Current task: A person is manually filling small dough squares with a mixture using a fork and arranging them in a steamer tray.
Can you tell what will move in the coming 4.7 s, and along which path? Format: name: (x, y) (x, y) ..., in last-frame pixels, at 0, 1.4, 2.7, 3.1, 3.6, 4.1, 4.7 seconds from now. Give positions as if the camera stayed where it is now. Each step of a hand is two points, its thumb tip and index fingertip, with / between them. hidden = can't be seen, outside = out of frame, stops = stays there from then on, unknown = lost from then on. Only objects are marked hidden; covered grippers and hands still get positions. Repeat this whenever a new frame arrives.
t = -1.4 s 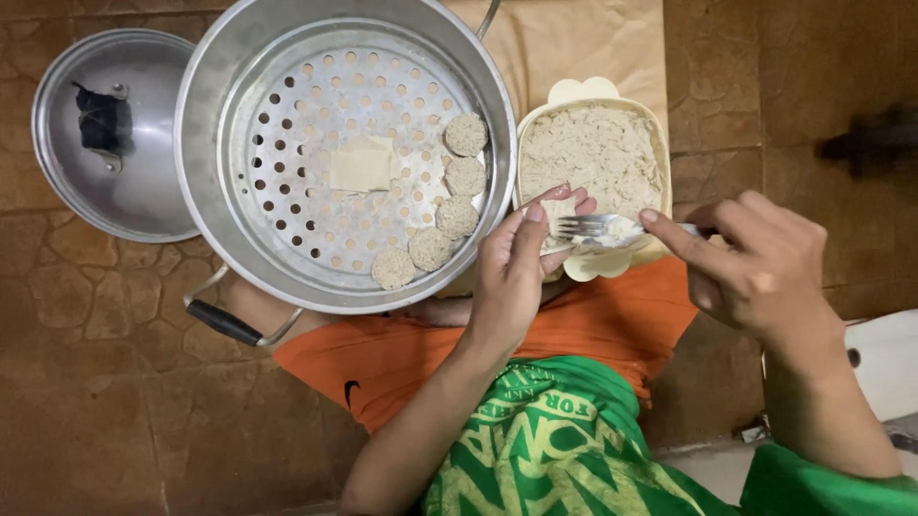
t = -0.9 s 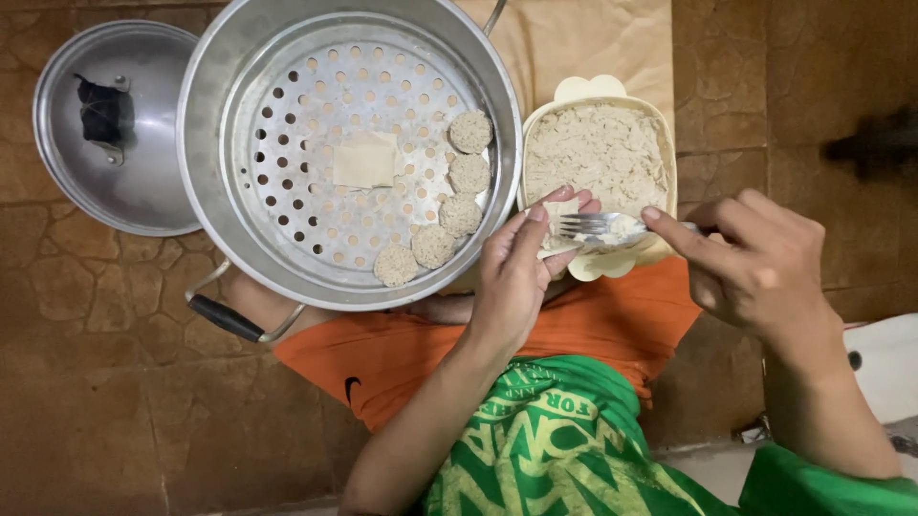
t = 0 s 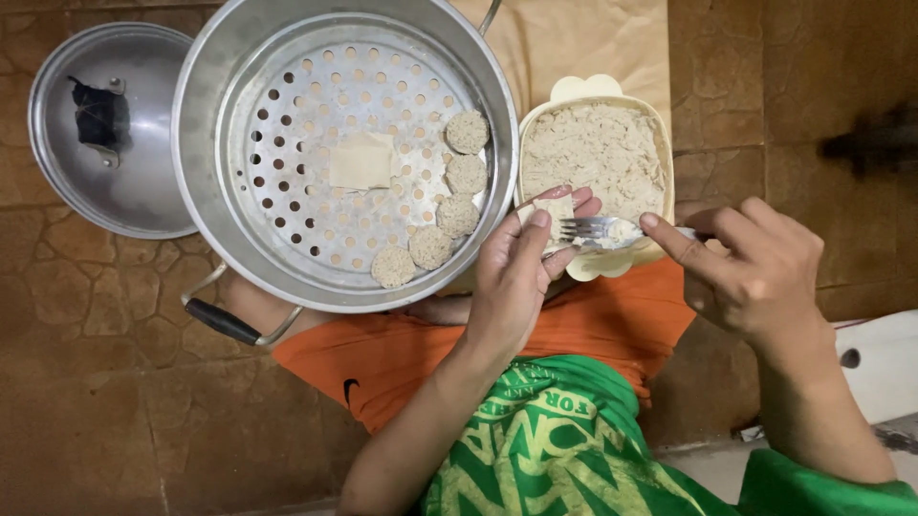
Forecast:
metal fork: (637, 231) (641, 230) (640, 225) (628, 209) (630, 222) stops
dough square with filling: (549, 224) (560, 235) (559, 226) (568, 233) stops
left hand: (544, 217)/(567, 189) (550, 226)/(579, 207) (547, 220)/(576, 185) (554, 233)/(577, 191) (546, 227)/(575, 189) stops
right hand: (702, 235)/(648, 213) (708, 243)/(653, 217) (696, 234)/(649, 208) (689, 219)/(637, 193) (688, 233)/(639, 208) (689, 225)/(641, 207) (693, 226)/(639, 206)

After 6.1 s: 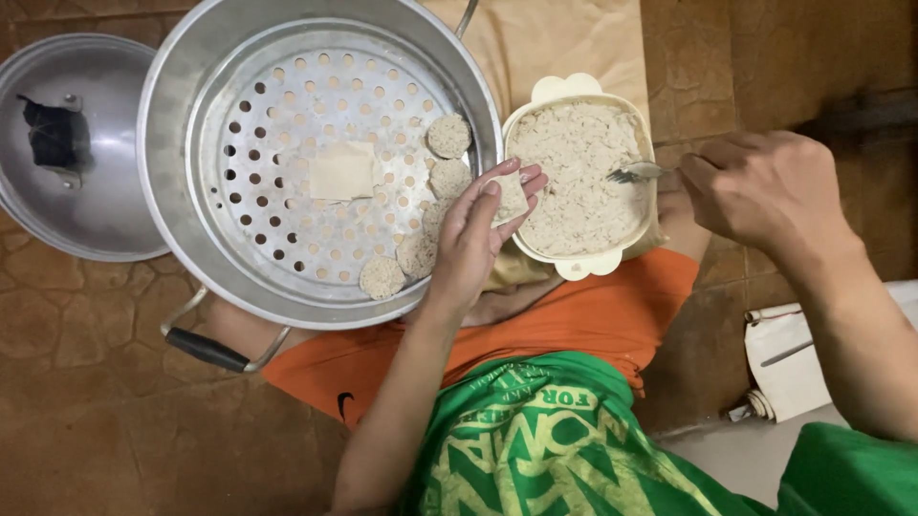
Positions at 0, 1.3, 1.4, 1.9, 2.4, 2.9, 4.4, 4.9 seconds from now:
metal fork: (661, 171) (652, 179) (655, 182) (666, 190) (652, 190) (654, 197) (648, 211) (647, 205)
right hand: (699, 157)/(713, 169) (682, 170)/(721, 168) (694, 179)/(705, 162) (739, 203)/(755, 230) (678, 185)/(727, 188) (693, 179)/(695, 181) (701, 204)/(724, 236) (665, 196)/(697, 190)

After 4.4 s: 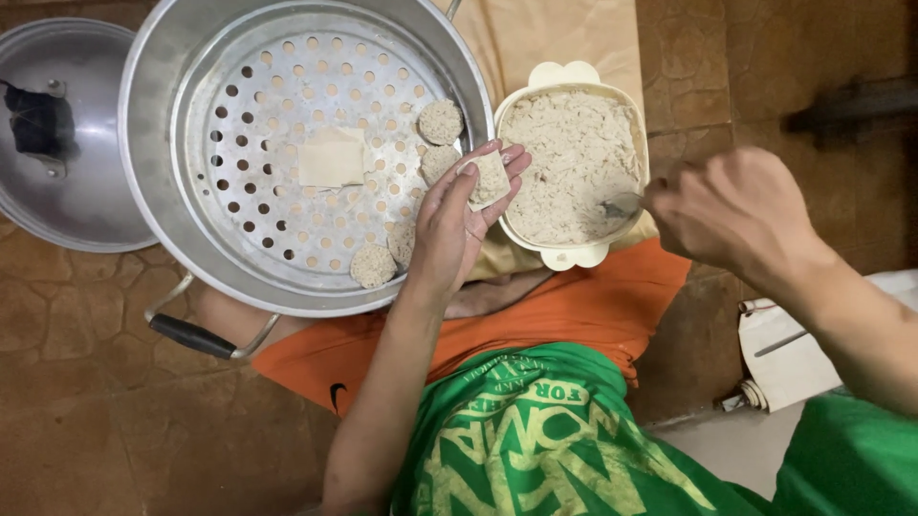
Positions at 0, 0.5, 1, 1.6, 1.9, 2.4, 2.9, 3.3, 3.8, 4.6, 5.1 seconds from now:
metal fork: (641, 202) (641, 196) (637, 205) (627, 182) (597, 199) (615, 218) (628, 216) stops
dough square with filling: (486, 178) (487, 178) (488, 179) (509, 194) (546, 221) (557, 238) (542, 217) (546, 218) (547, 224) stops
left hand: (476, 172)/(502, 144) (476, 172)/(503, 144) (478, 174)/(503, 145) (493, 185)/(521, 160) (527, 200)/(564, 182) (543, 212)/(583, 212) (525, 198)/(561, 176) (528, 203)/(562, 177) (527, 210)/(562, 178) (531, 212)/(567, 185) (530, 212)/(566, 185)
right hand: (695, 195)/(717, 227) (658, 187)/(691, 181) (674, 202)/(682, 188) (688, 203)/(645, 170) (654, 214)/(604, 190) (668, 212)/(628, 202) (691, 230)/(646, 205) (694, 214)/(630, 204) (685, 223)/(627, 207) (686, 225)/(633, 209) (697, 232)/(635, 207)

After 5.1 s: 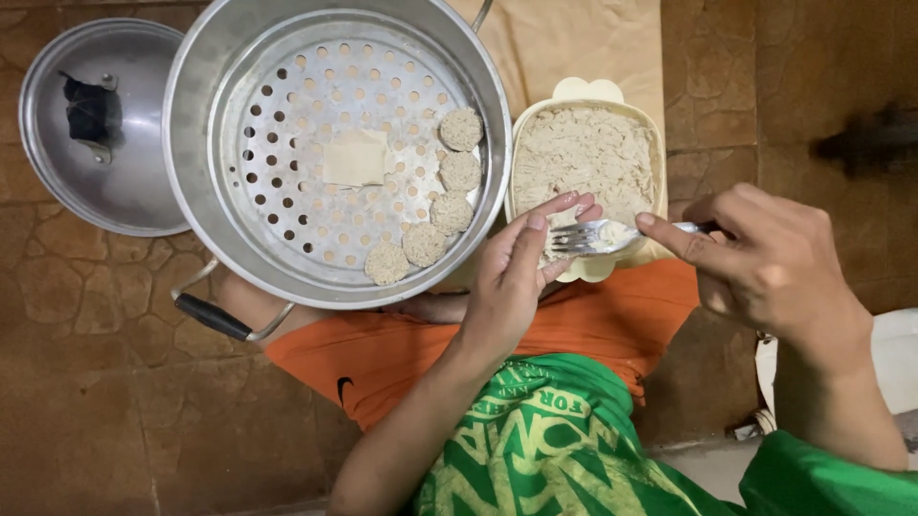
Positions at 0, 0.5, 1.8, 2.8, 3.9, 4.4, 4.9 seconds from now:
metal fork: (633, 232) (646, 237) (624, 231) (622, 234) (660, 230) (627, 230) (636, 234)
left hand: (540, 220)/(577, 196) (529, 218)/(567, 191) (534, 220)/(571, 197) (524, 216)/(559, 188) stops
right hand: (706, 249)/(644, 221) (718, 244)/(657, 221) (693, 233)/(627, 214) (688, 241)/(632, 218) (723, 241)/(678, 214) (694, 241)/(633, 214) (702, 252)/(647, 220)

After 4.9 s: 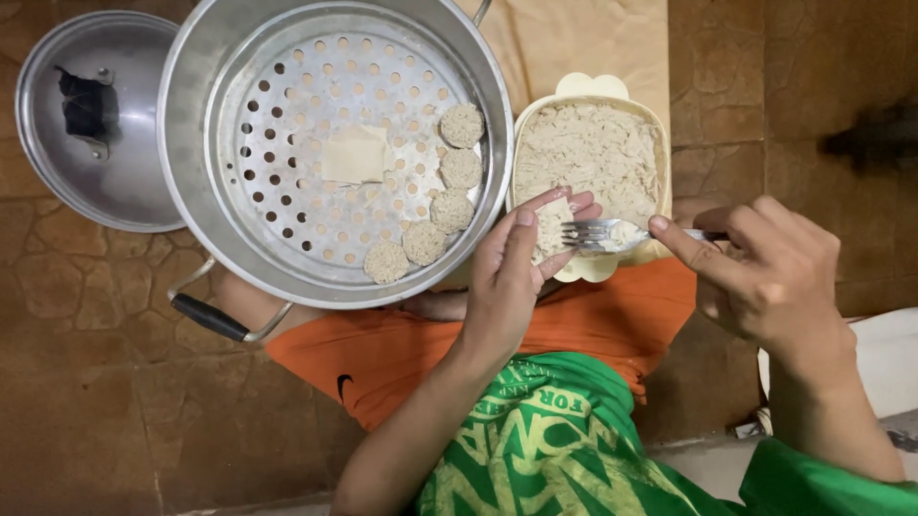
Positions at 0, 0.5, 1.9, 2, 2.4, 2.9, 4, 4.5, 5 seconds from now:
metal fork: (644, 234) (637, 228) (707, 187) (710, 186) (639, 182) (613, 193) (582, 166) (587, 173) (580, 178)
dough square with filling: (549, 229) (542, 223) (507, 202) (503, 197) (490, 187) stops
left hand: (531, 214)/(568, 187) (518, 213)/(553, 179) (485, 189)/(523, 157) (480, 180)/(519, 154) (468, 171)/(504, 146) stops
right hand: (711, 252)/(656, 219) (695, 238)/(644, 213) (754, 195)/(750, 190) (741, 181)/(760, 197) (660, 174)/(679, 181) (643, 187)/(642, 178) (608, 145)/(618, 146) (624, 166)/(618, 154) (605, 168)/(618, 173)

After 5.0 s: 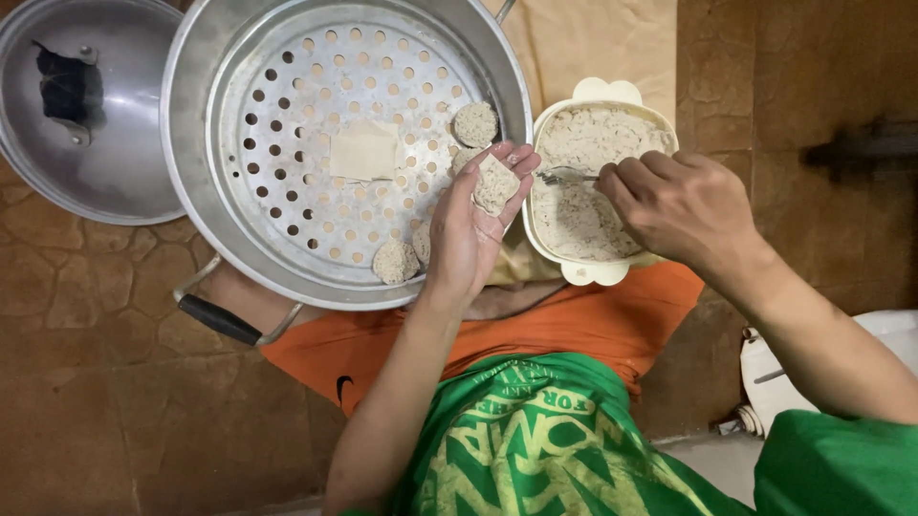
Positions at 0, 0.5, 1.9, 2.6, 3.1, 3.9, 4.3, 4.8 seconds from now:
metal fork: (588, 176) (592, 181) (603, 217) (620, 213) (638, 223) (626, 231) (643, 225) (624, 229)
dough square with filling: (493, 185) (493, 185) (554, 236) (564, 227) (559, 221) stops
left hand: (475, 172)/(508, 144) (474, 170)/(507, 144) (540, 211)/(576, 198) (549, 214)/(573, 185) (550, 217)/(562, 174) (548, 215)/(573, 172) stops
right hand: (614, 167)/(626, 172) (615, 175)/(630, 179) (654, 225)/(608, 205) (661, 225)/(624, 206) (697, 233)/(651, 208) (692, 231)/(629, 213) (687, 248)/(650, 223) (673, 242)/(631, 218)

